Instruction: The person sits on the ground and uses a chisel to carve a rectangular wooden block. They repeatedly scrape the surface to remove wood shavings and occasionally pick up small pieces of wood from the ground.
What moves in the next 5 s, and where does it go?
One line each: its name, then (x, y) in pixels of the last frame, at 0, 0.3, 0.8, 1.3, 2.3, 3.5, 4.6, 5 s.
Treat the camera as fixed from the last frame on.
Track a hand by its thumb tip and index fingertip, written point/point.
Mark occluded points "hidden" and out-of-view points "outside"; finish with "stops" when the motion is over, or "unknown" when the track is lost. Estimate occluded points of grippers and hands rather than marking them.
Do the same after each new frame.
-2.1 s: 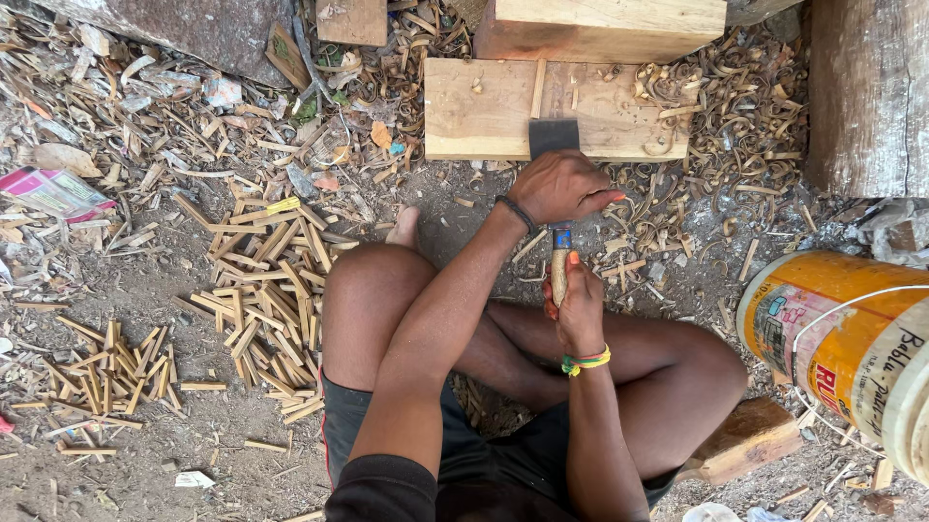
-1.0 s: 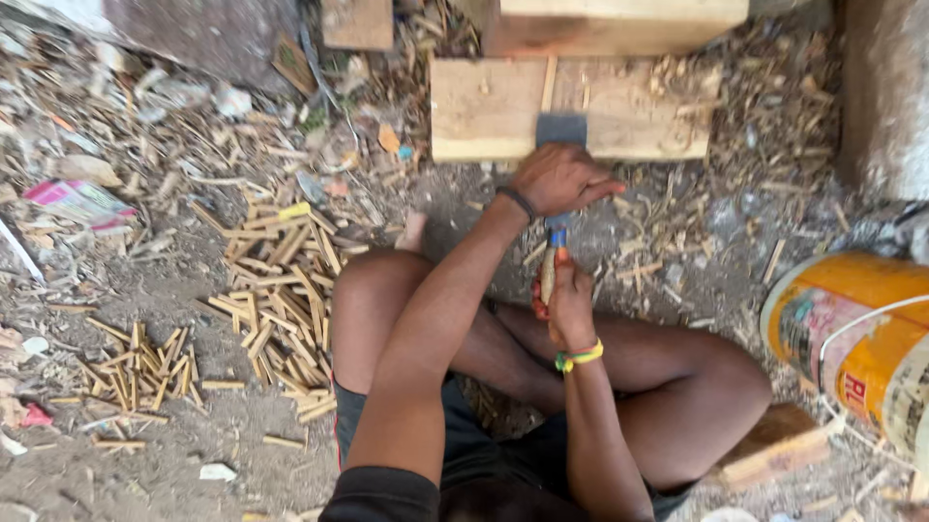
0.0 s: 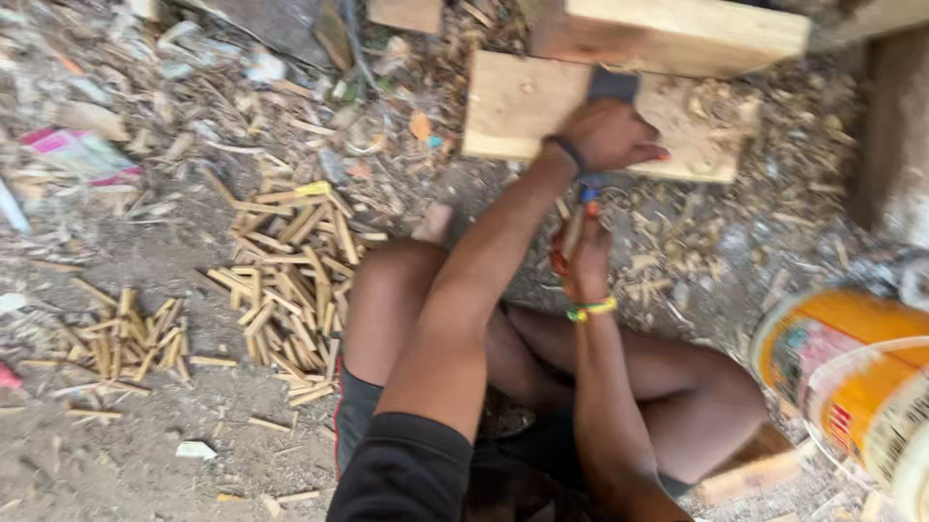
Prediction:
wide-blade chisel with wooden handle: (597, 162) (622, 166) (600, 209) (593, 208) (600, 172) (617, 205) (598, 219) (592, 213)
left hand: (661, 155)/(634, 152) (702, 180)/(672, 167) (667, 220)/(636, 211) (660, 217)/(631, 212) (669, 175)/(632, 174) (584, 140)/(585, 107) (674, 232)/(669, 201) (667, 211)/(638, 202)
right hand: (597, 208)/(566, 231) (632, 208)/(591, 223) (617, 250)/(589, 273) (606, 250)/(581, 273) (597, 221)/(574, 238) (604, 249)/(592, 264) (614, 265)/(585, 279) (609, 261)/(575, 278)

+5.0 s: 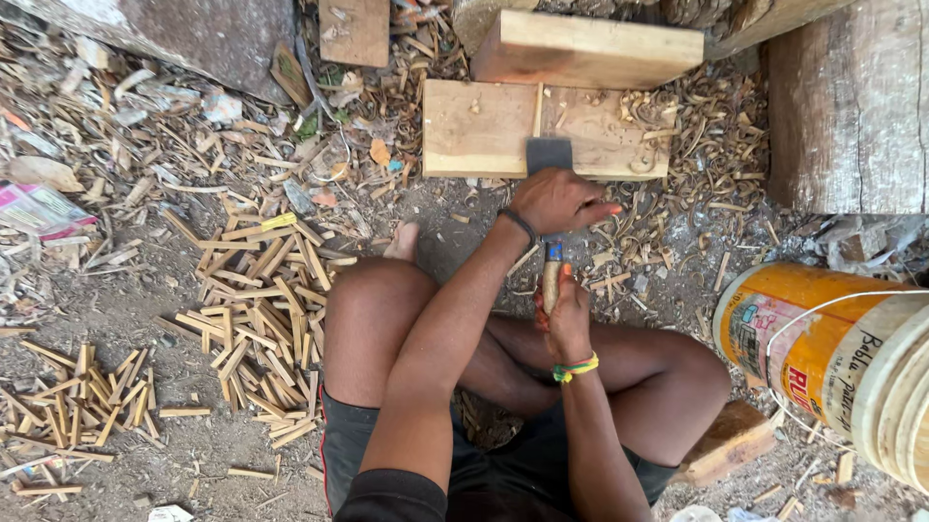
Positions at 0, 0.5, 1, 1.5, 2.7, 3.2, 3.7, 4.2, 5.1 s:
wide-blade chisel with wooden handle: (552, 222) (552, 210) (551, 205) (554, 203) (722, 212) (648, 222) (577, 180) (693, 280) (558, 291)
thin pale wooden stick: (539, 110) (539, 110) (539, 110) (539, 110) (539, 110) (563, 106) (450, 159) (232, 334) (134, 411)
left hand: (617, 211)/(591, 209) (613, 199)/(584, 203) (611, 200)/(586, 199) (614, 195)/(587, 194) (599, 197)/(585, 161) (543, 120)/(538, 110) (432, 201)/(439, 193) (233, 365)/(225, 358) (139, 434)/(130, 436)
right hand: (572, 266)/(542, 285) (562, 257)/(536, 279) (553, 259)/(533, 273) (558, 246)/(532, 267) (708, 262)/(662, 262) (635, 260)/(612, 273) (570, 225)/(581, 233) (602, 274)/(596, 283) (557, 304)/(543, 317)

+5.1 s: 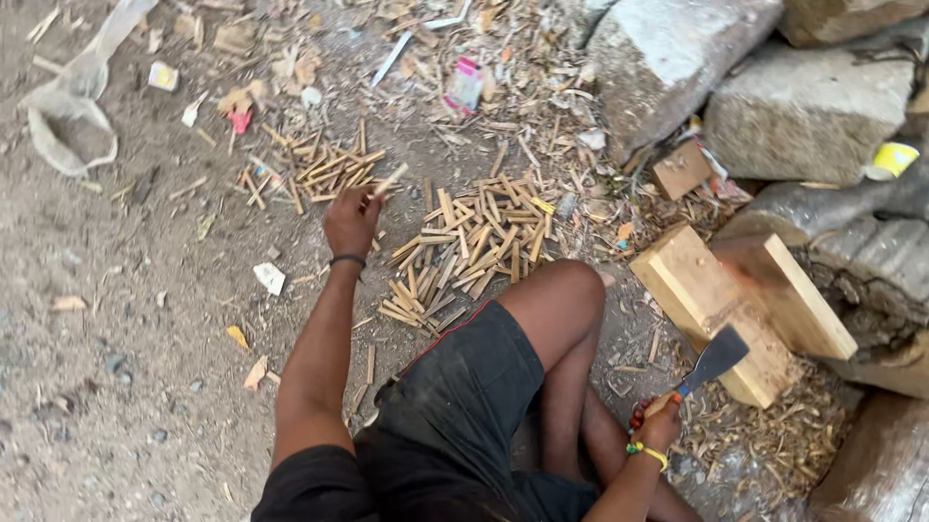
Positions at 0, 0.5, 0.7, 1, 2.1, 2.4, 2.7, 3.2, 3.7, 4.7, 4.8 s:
wide-blade chisel with wooden handle: (692, 380) (688, 370) (687, 369) (690, 368) (692, 384) (691, 366) (682, 357) (695, 359) (693, 370) (691, 349) (688, 349)
thin pale wooden stick: (388, 183) (332, 185) (332, 185) (332, 185) hidden hidden hidden hidden hidden hidden hidden
thin brown wooden stick: hidden hidden hidden hidden (569, 210) (742, 290) (740, 275) (744, 279) (736, 285) (771, 280) (771, 280)
left hand: (380, 196)/(371, 191) (360, 211)/(349, 204) (400, 200)/(399, 192) (421, 186)/(430, 181) (573, 216)/(571, 208) (712, 295)/(702, 286) (713, 282)/(701, 277) (722, 274)/(702, 277) (697, 291)/(694, 284) (734, 381)/(719, 363) (732, 381)/(713, 363)
right hand: (686, 387)/(657, 391) (680, 380)/(652, 386) (681, 380)/(654, 386) (679, 382)/(655, 386) (669, 398)/(652, 403) (667, 380)/(650, 383) (658, 367)/(642, 369) (674, 374)/(657, 376) (676, 391)/(658, 389) (676, 383)/(654, 380) (671, 384)/(651, 380)

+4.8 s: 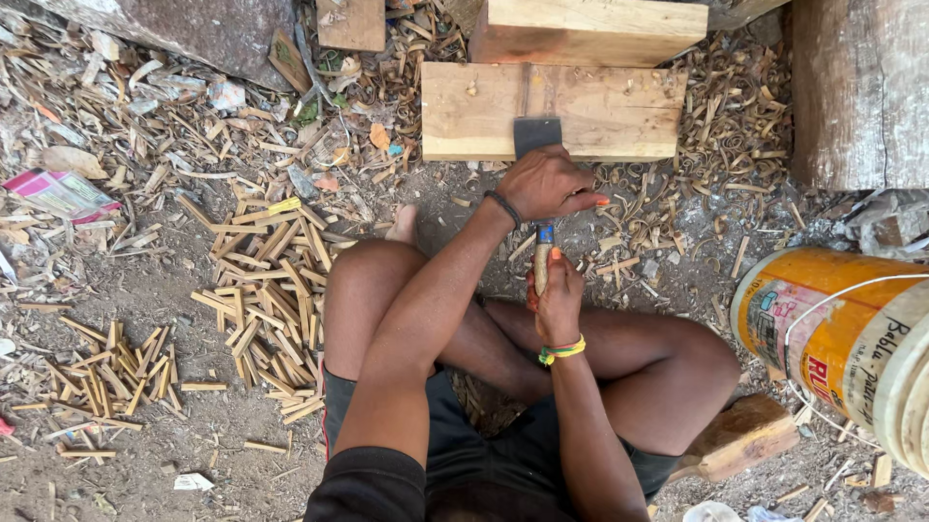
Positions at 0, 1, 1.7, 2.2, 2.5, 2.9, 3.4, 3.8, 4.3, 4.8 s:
wide-blade chisel with wooden handle: (543, 203) (547, 162) (566, 182) (536, 195) (540, 181) (544, 159) (611, 217) (568, 219) (551, 216) (541, 208)
left hand: (604, 204)/(579, 193) (606, 142)/(576, 145) (632, 178)/(604, 169) (593, 174)/(578, 167) (597, 159)/(579, 154) (603, 132)/(588, 129) (530, 136)/(522, 106) (515, 135)/(511, 106) (577, 168)/(567, 122) (597, 200)/(577, 192)
right hand: (557, 252)/(537, 265) (551, 210)/(527, 228) (573, 228)/(546, 241) (546, 243)/(529, 254) (543, 223)/(524, 243) (548, 194)/(524, 214) (605, 250)/(577, 260) (573, 256)/(552, 271) (558, 255)/(539, 271) (555, 251)/(535, 266)

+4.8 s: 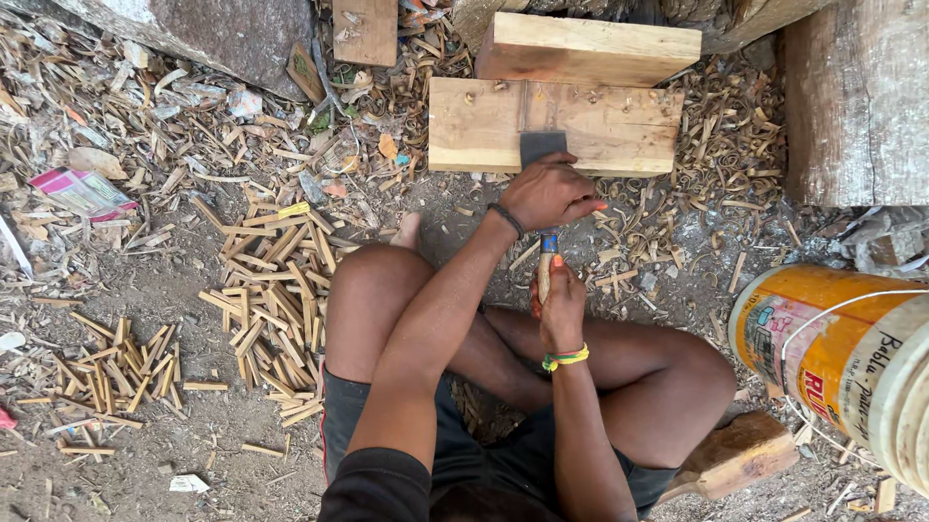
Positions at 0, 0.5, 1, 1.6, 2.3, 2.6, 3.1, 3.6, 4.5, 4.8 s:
wide-blade chisel with wooden handle: (547, 218) (540, 215) (549, 187) (632, 194) (594, 222) (582, 221) (547, 218) (541, 211) (615, 183) (593, 241)
left hand: (602, 210)/(582, 202) (588, 196)/(573, 192) (600, 170)/(581, 172) (599, 205)/(597, 174) (526, 149)/(513, 119) (522, 137)/(507, 105) (605, 212)/(608, 162) (600, 195)/(579, 188) (579, 178)/(577, 148) (513, 153)/(503, 113)
right hand: (560, 260)/(541, 275) (548, 262)/(530, 276) (553, 224)/(531, 244) (632, 239)/(595, 244) (598, 264)/(574, 276) (587, 262)/(563, 276) (559, 260)/(541, 275) (553, 254)/(535, 270) (613, 233)/(580, 243) (598, 275)/(574, 286)

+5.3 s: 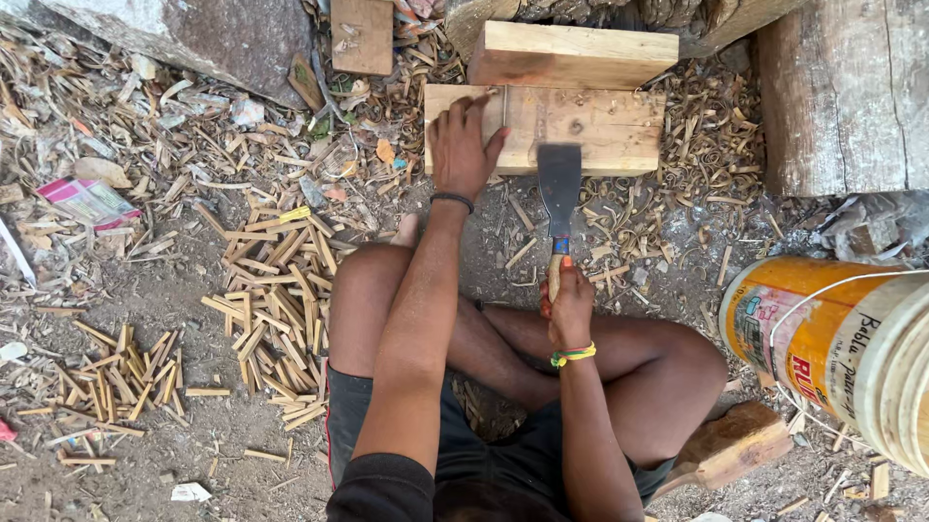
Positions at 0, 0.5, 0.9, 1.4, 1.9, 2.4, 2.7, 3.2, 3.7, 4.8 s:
wide-blade chisel with wooden handle: (560, 222) (539, 207) (536, 202) (536, 175) (534, 160) (683, 195) (643, 203) (583, 210) (647, 287) (608, 278)
thin brown wooden stick: (505, 109) (511, 96) (511, 96) (511, 96) (503, 91) (495, 87) (525, 88) (347, 194) (209, 322) hidden
left hand: (507, 132)/(486, 97) (592, 188)/(589, 165) (579, 165)/(568, 164) (585, 142)/(572, 145) (580, 135)/(578, 133) (528, 118)/(496, 78) (512, 109)/(504, 98) (336, 223)/(337, 208) (210, 349)/(204, 345) (242, 300)/(234, 291)
right hand: (568, 260)/(551, 275) (556, 249)/(537, 267) (552, 240)/(533, 260) (545, 222)/(527, 241) (545, 199)/(525, 224) (675, 230)/(638, 234) (637, 243)/(609, 253) (589, 230)/(573, 248) (627, 294)/(605, 310) (617, 291)/(599, 300)

